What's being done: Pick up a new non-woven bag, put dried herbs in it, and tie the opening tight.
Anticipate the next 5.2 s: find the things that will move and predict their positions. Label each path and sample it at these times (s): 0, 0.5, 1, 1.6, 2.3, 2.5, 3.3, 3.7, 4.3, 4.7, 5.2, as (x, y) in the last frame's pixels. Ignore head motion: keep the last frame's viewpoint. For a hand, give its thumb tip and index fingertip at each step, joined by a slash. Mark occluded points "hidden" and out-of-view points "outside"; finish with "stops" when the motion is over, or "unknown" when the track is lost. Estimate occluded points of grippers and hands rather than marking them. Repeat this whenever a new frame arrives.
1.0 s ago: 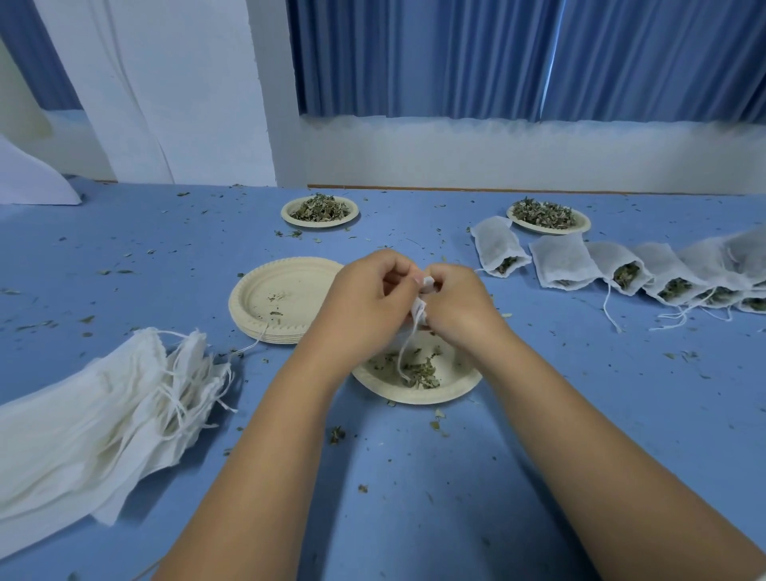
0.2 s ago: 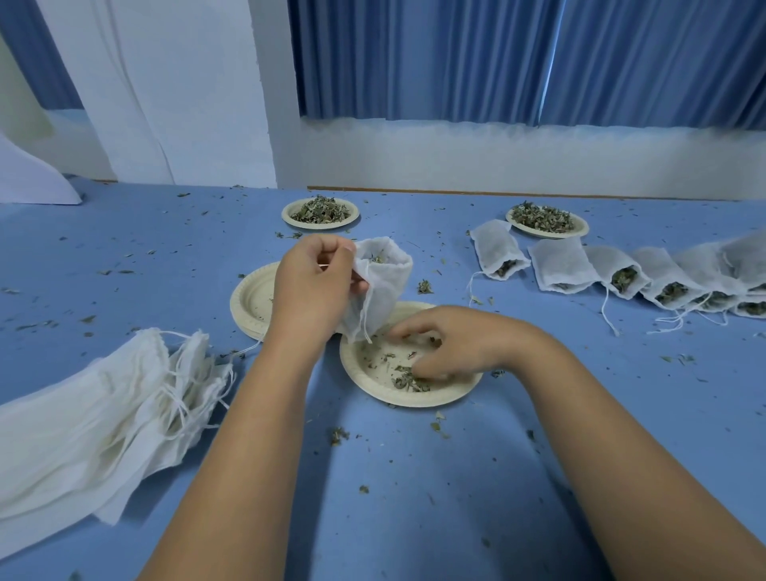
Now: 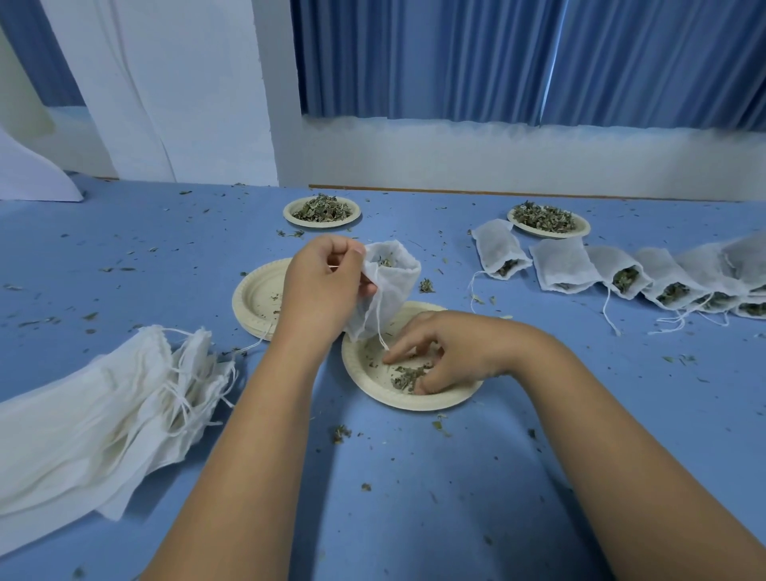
white non-woven drawstring bag: (383, 290) (383, 289) (401, 297) (406, 307) (393, 311) (390, 309) (364, 276) (368, 282) (400, 303) (403, 316) (402, 308)
pinch of dried herbs: (407, 377) (382, 380) (435, 263) (420, 261) (402, 260) (402, 261) (364, 233) (369, 242) hidden hidden hidden
left hand: (356, 247)/(365, 251) (354, 246)/(364, 251) (376, 254)/(386, 264) (396, 261)/(405, 268) (382, 256)/(390, 262) (375, 255)/(383, 260) (323, 227)/(337, 229) (333, 234)/(346, 236) (385, 250)/(394, 254) (391, 258)/(399, 264) (386, 253)/(396, 255)
right hand: (413, 391)/(379, 364) (386, 383)/(369, 385) (432, 269)/(424, 258) (423, 301)/(413, 298) (416, 268)/(406, 255) (424, 250)/(407, 244) (370, 369)/(395, 366) (379, 360)/(364, 368) (415, 256)/(435, 243) (406, 268)/(416, 266) (432, 254)/(443, 273)

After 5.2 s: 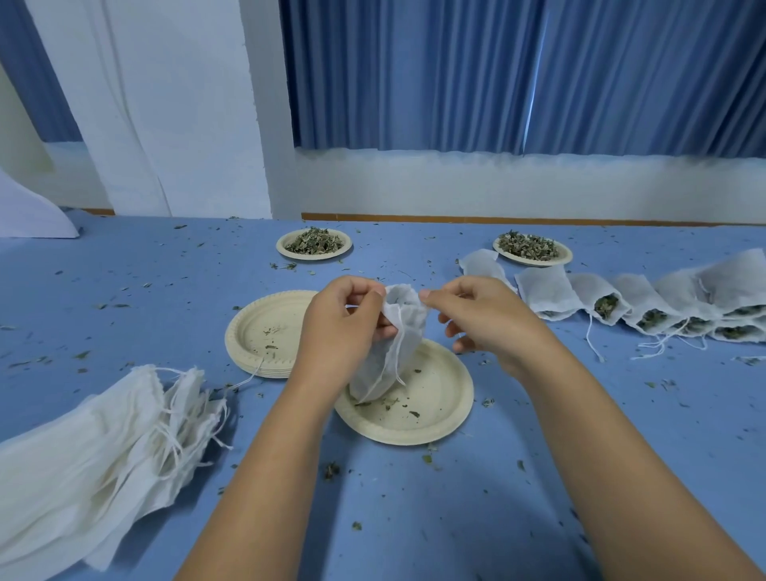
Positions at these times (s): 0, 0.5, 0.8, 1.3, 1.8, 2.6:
white non-woven drawstring bag: (390, 343) (381, 339) (385, 343) (397, 344) (416, 312) (443, 259)
left hand: (374, 289)/(383, 291) (354, 284)/(364, 287) (364, 289)/(373, 293) (381, 291)/(389, 298) (402, 274)/(411, 280) (434, 276)/(435, 282)
right hand: (418, 290)/(429, 308) (414, 415)/(414, 413) (434, 316)/(433, 324) (421, 287)/(423, 290) (434, 306)/(421, 315) (449, 287)/(446, 276)

